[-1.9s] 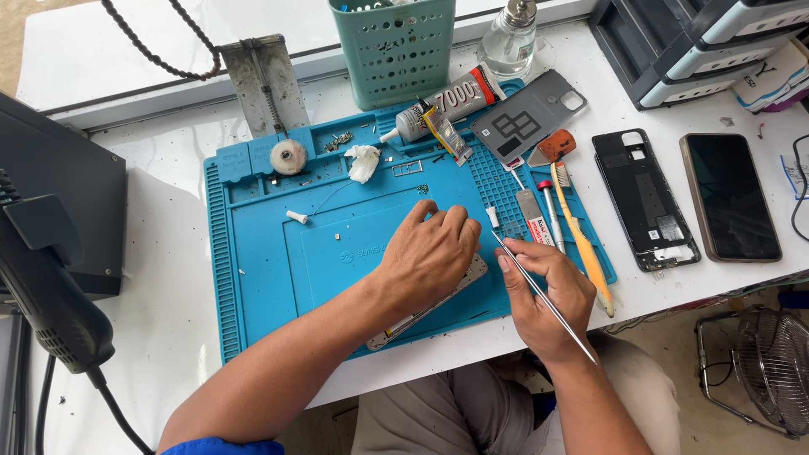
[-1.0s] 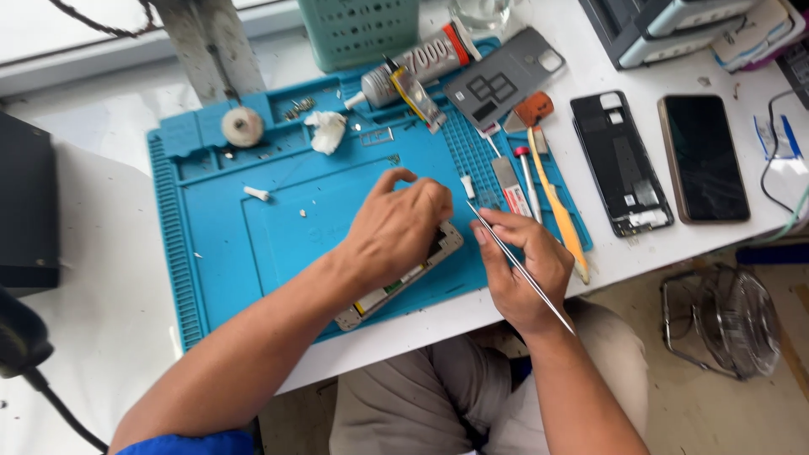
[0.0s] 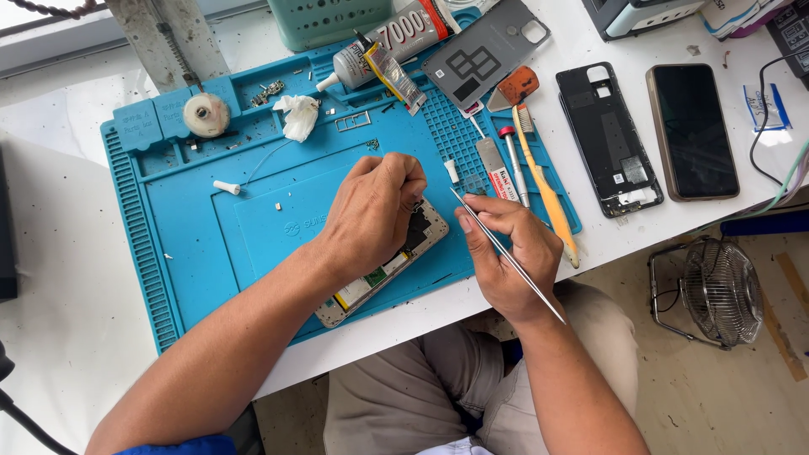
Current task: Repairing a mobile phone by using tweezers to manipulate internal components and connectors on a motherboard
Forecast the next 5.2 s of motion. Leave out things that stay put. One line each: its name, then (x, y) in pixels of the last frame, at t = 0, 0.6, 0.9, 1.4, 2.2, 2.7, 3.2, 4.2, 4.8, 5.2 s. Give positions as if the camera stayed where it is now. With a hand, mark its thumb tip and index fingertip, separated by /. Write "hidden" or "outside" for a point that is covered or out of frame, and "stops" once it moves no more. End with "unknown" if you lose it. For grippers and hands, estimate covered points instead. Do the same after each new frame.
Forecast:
metal tweezers: (508, 255) (506, 255) (505, 257) (511, 255) (515, 254) (523, 251) (503, 250) (502, 272) stops
left hand: (421, 184)/(416, 190) (397, 167)/(395, 174) (368, 149)/(374, 150) (432, 195)/(434, 189) (434, 199)/(423, 206) (504, 372)/(464, 325) (431, 275)/(375, 196) (433, 281)/(408, 221) stops
right hand: (468, 216)/(479, 223) (468, 218)/(479, 225) (466, 217)/(476, 224) (471, 215)/(481, 225) (473, 213)/(485, 222) (482, 211)/(494, 222) (457, 217)/(471, 223) (453, 235)/(471, 248) (452, 237)/(459, 251) (453, 236)/(465, 248)

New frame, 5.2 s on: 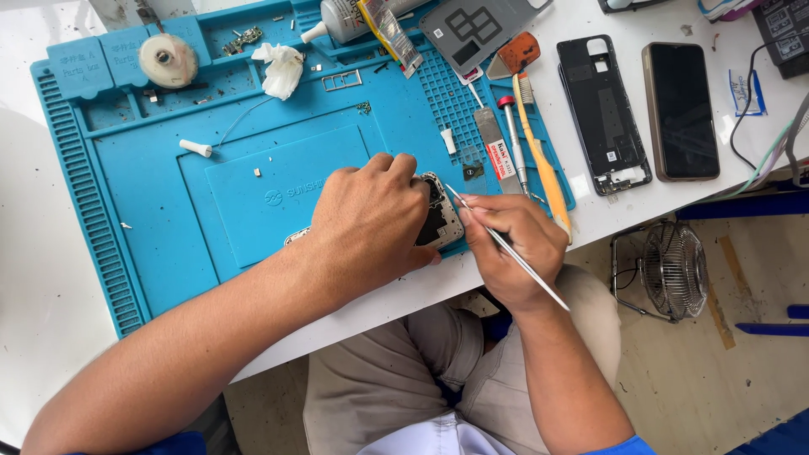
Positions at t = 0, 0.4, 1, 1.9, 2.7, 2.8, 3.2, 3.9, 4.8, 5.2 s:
metal tweezers: (507, 246) (507, 246) (493, 246) (497, 249) (528, 241) (534, 243) (541, 244) stops
left hand: (427, 254)/(411, 193) (428, 254)/(412, 188) (430, 254)/(412, 193) (432, 253)/(412, 191) (446, 185)/(440, 189) (446, 185)/(438, 190) (448, 179)/(424, 182) (436, 178)/(420, 176) (442, 162)/(425, 190) (509, 261)/(497, 259)
right hand: (462, 207)/(474, 220) (459, 208)/(474, 222) (453, 207)/(459, 217) (455, 208)/(464, 221) (487, 193)/(498, 209) (495, 194)/(504, 209) (505, 195)/(516, 211) (512, 204)/(530, 210) (502, 200)/(513, 213) (505, 195)/(514, 211)

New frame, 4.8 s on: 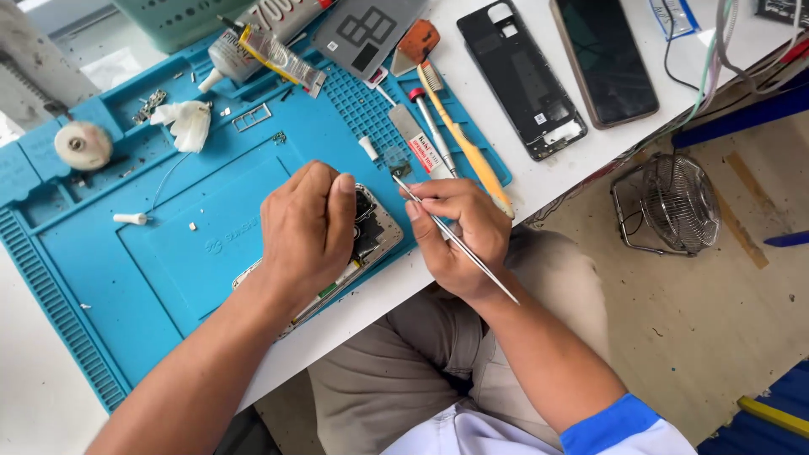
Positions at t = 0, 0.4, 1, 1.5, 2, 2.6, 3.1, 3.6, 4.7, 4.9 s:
metal tweezers: (455, 239) (458, 236) (451, 235) (440, 236) (426, 242) (436, 248) (432, 245) (433, 250) (436, 233) (432, 238)
left hand: (340, 182)/(340, 209) (425, 262)/(416, 261) (379, 294)/(324, 229) (371, 294)/(326, 225) (372, 295)/(330, 221) (365, 294)/(313, 225) (366, 293)/(319, 216) (367, 293)/(316, 220) (372, 298)/(325, 231) (371, 299)/(326, 228)
right hand: (407, 203)/(423, 212) (412, 197)/(426, 209) (408, 206)/(421, 202) (388, 215)/(396, 213) (384, 218)/(394, 220) (397, 218)/(408, 215) (396, 215)/(407, 213) (399, 213)/(414, 219) (383, 215)/(394, 211) (381, 217)/(392, 213)

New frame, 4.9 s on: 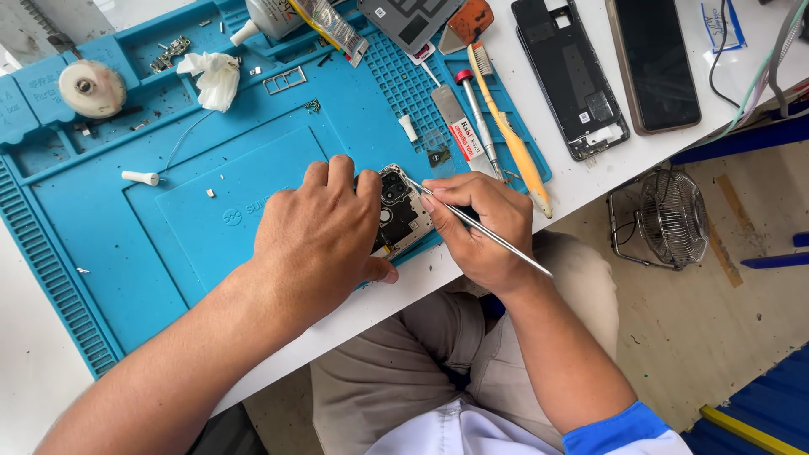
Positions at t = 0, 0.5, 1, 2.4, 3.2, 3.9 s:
metal tweezers: (478, 226) (470, 229) (471, 227) (509, 227) (511, 228) (504, 232)
opened phone with exposed battery and motherboard: (350, 239) (351, 238) (349, 241) (362, 244) (355, 241) (329, 221)
left hand: (393, 285)/(355, 207) (395, 286)/(356, 208) (400, 281)/(355, 199) (393, 168)/(379, 189) (391, 274)/(360, 216) (338, 269)/(376, 214)
right hand: (424, 200)/(437, 196) (419, 201)/(430, 198) (424, 199)/(435, 194) (467, 182)/(473, 187) (466, 193)/(478, 189) (460, 199)/(469, 196)

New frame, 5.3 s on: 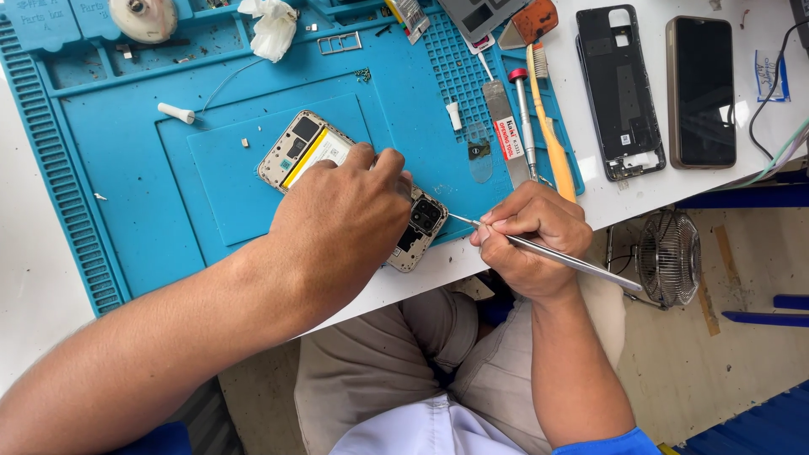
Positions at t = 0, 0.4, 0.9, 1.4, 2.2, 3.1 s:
metal tweezers: (545, 252) (531, 264) (516, 268) (534, 265) (522, 275) (533, 272)
left hand: (378, 207)/(382, 196) (377, 207)/(383, 203) (378, 208)/(384, 205) (373, 214)/(384, 203) (373, 213)/(383, 202) (425, 246)/(382, 209)
right hand: (479, 219)/(500, 235) (476, 225)/(497, 245) (468, 226)/(484, 244) (469, 224)/(498, 246) (482, 229)/(488, 250) (491, 220)/(506, 243)

